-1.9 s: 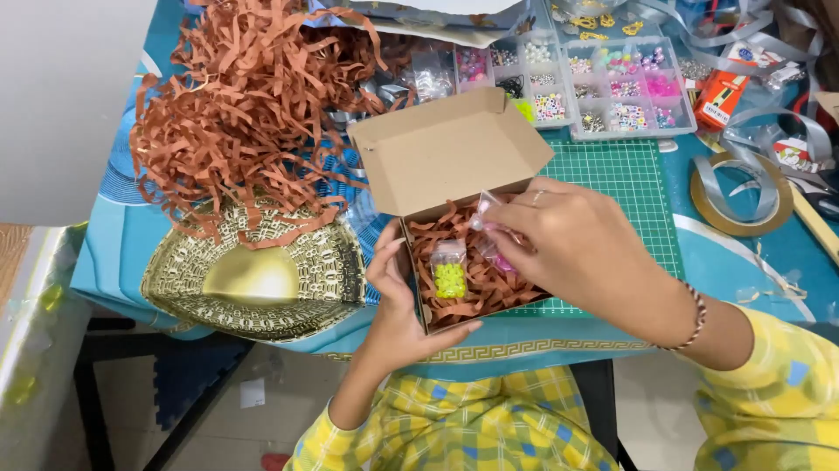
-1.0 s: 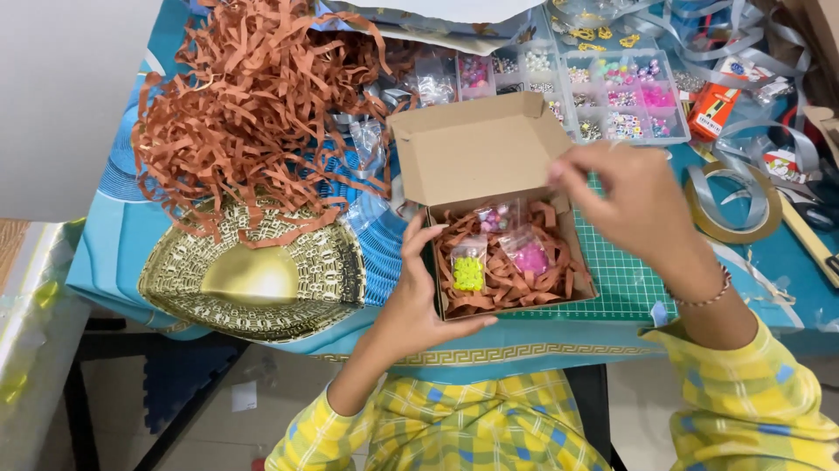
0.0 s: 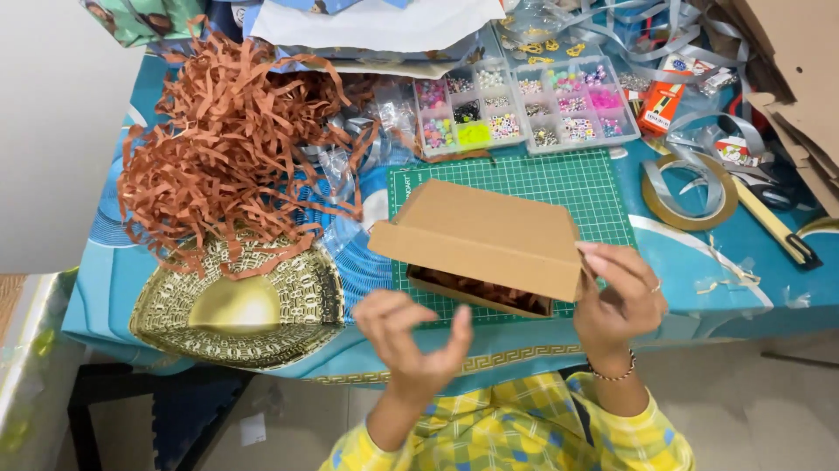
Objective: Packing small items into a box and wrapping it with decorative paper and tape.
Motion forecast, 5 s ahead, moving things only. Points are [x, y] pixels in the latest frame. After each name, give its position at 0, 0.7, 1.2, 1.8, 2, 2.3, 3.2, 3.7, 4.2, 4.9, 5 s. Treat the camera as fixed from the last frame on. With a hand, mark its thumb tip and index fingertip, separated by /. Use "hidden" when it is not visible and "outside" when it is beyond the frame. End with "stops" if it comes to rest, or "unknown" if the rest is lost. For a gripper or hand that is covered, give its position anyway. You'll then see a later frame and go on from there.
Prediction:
brown cardboard box: [482, 249] [465, 238] [458, 237] [458, 232] [457, 232] [459, 233] [457, 228] [458, 221] [515, 213] [506, 214] [505, 211]
left hand: [461, 308]/[431, 319] [513, 304]/[504, 318] [499, 301]/[506, 307] [504, 303]/[501, 299] [504, 301]/[502, 296] [501, 298]/[506, 292] [508, 348]/[466, 288] [507, 333]/[515, 295] [420, 257]/[393, 237] [455, 275]/[452, 263] [463, 280]/[465, 266]
right hand: [581, 266]/[594, 259] [566, 279]/[555, 286] [525, 300]/[530, 301] [531, 293]/[528, 295] [531, 292]/[526, 294] [518, 301]/[519, 304] [518, 289]/[522, 295] [524, 276]/[532, 278] [606, 164]/[611, 152] [510, 290]/[498, 296] [508, 291]/[498, 289]

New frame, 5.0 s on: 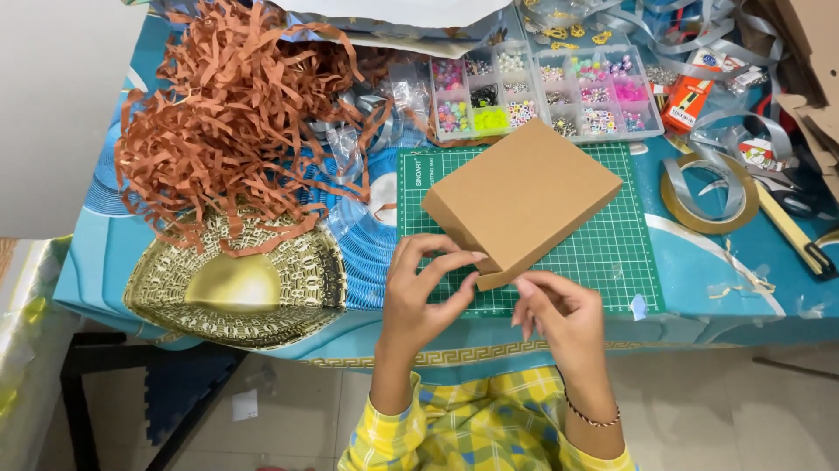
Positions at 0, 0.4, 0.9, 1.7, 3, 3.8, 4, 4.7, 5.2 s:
brown cardboard box: [523, 201] [530, 196] [538, 191] [541, 186] [541, 187] [559, 193] [560, 196] [535, 207] [527, 209]
left hand: [474, 270]/[479, 256] [485, 271]/[485, 266] [498, 257]/[498, 251] [518, 255]/[518, 254] [515, 259]/[510, 262] [515, 246]/[502, 205] [506, 231]/[522, 206] [485, 277]/[487, 231] [462, 261]/[477, 236]
right hand: [520, 284]/[509, 282] [493, 281]/[490, 280] [514, 269]/[494, 274] [523, 247]/[517, 247] [542, 258]/[548, 232] [633, 249]/[615, 255] [651, 194]/[692, 141] [624, 231]/[614, 208] [615, 244]/[611, 230]

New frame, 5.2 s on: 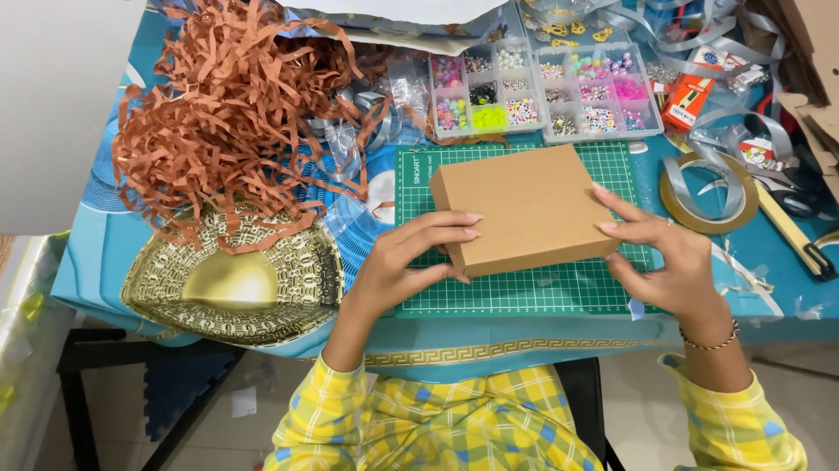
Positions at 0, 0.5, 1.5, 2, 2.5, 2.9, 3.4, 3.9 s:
brown cardboard box: [522, 209] [520, 208] [514, 217] stops
left hand: [456, 261]/[470, 236] [461, 265]/[467, 233] [451, 263]/[465, 235] [438, 242]/[460, 235] [462, 284]/[463, 248] [450, 273]/[457, 241] [436, 244]/[445, 208] [471, 218]/[469, 160]
right hand: [610, 245]/[606, 231] [606, 242]/[604, 226] [590, 262]/[591, 243] [591, 256]/[590, 247] [597, 253]/[604, 240] [587, 248]/[575, 235] [611, 254]/[589, 211] [535, 225]/[550, 159]

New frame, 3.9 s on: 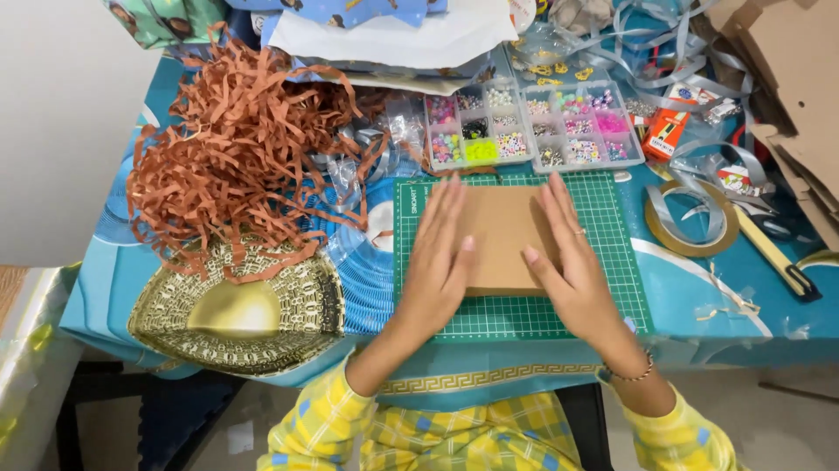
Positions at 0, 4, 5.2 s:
brown cardboard box: [502, 238] [674, 323] [539, 280]
blue cartoon wrapping paper sheet with white back: [391, 29] [493, 323] [501, 337]
left hand: [467, 241]/[464, 187] [500, 450]/[513, 455] [445, 440]/[467, 462]
right hand: [528, 247]/[539, 185] [722, 372]/[727, 309] [605, 312]/[612, 292]

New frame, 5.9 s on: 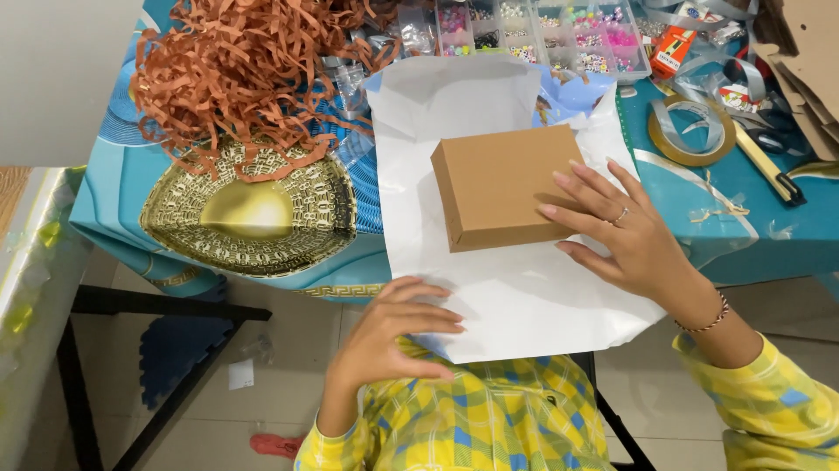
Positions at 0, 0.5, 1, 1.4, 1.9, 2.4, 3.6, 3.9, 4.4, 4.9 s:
brown cardboard box: [514, 187] [506, 186] [506, 186] [504, 187] [506, 188] [507, 186] [534, 170] [534, 170] [533, 163] [530, 164]
blue cartoon wrapping paper sheet with white back: [509, 222] [507, 219] [507, 219] [507, 219] [512, 218] hidden [544, 193] [545, 193] [547, 193] [544, 200]
left hand: [456, 374]/[459, 332] [444, 253]/[447, 251] [448, 251]/[433, 235] [449, 242]/[453, 219] [456, 251]/[452, 224] [463, 236]/[461, 216] [482, 231]/[461, 176] [493, 236]/[460, 152] [513, 212]/[516, 165] [508, 212]/[509, 169]
right hand: [563, 240]/[547, 207] [550, 237]/[534, 209] [561, 246]/[539, 208] [571, 238]/[544, 202] [575, 157]/[600, 118] unknown

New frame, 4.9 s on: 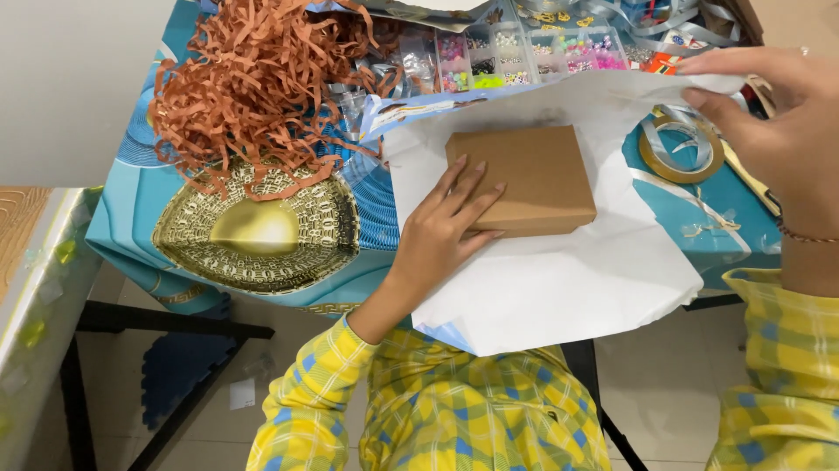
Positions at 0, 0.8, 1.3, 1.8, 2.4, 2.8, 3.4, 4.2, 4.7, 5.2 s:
blue cartoon wrapping paper sheet with white back: [535, 216] [531, 237] [532, 235] [528, 237] [534, 245] stops
left hand: [502, 228]/[501, 187] [406, 234]/[458, 243] [423, 225]/[422, 212] [414, 197]/[383, 172] [523, 281]/[531, 175] [399, 139]/[443, 118] [408, 139]/[405, 144] [373, 145]/[394, 127] [545, 258]/[534, 185] [544, 261]/[536, 187]
right hand: [683, 95]/[689, 64] [654, 233]/[643, 244] [641, 231]/[635, 240] [662, 231]/[640, 235] [595, 234]/[580, 145] [524, 279]/[515, 183] [536, 277]/[513, 186] [578, 226]/[516, 190] [580, 226]/[554, 173] [626, 283]/[619, 221]

